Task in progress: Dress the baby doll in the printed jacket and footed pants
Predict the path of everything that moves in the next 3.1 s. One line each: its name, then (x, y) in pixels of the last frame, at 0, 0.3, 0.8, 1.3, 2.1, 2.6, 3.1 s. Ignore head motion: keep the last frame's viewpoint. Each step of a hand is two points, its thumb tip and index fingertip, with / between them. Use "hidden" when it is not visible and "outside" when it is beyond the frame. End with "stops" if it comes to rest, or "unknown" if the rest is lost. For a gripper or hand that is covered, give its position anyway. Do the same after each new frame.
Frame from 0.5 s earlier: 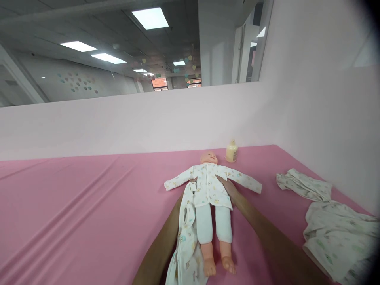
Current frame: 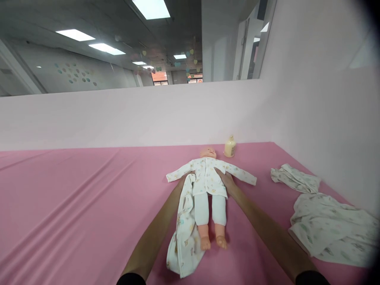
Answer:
white printed baby pants: hidden (184, 234) (198, 230) (202, 223) (198, 232) (197, 234) (197, 236)
baby doll in printed jacket: (210, 188) (210, 168) stops
right hand: (215, 169)/(216, 170) (221, 172)/(223, 172) (215, 193)/(215, 191) (219, 193)/(229, 194) (211, 198)/(206, 192) (209, 204)/(205, 195) (209, 204)/(205, 195)

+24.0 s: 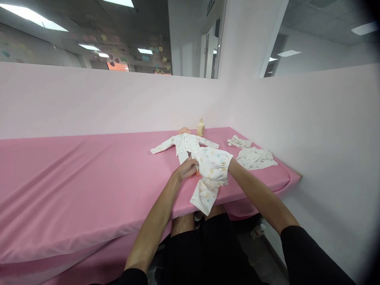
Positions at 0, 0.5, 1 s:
white printed baby pants: (210, 176) (208, 181) (203, 182)
left hand: (201, 165)/(205, 161) (211, 166)/(213, 163) (185, 158)/(183, 160)

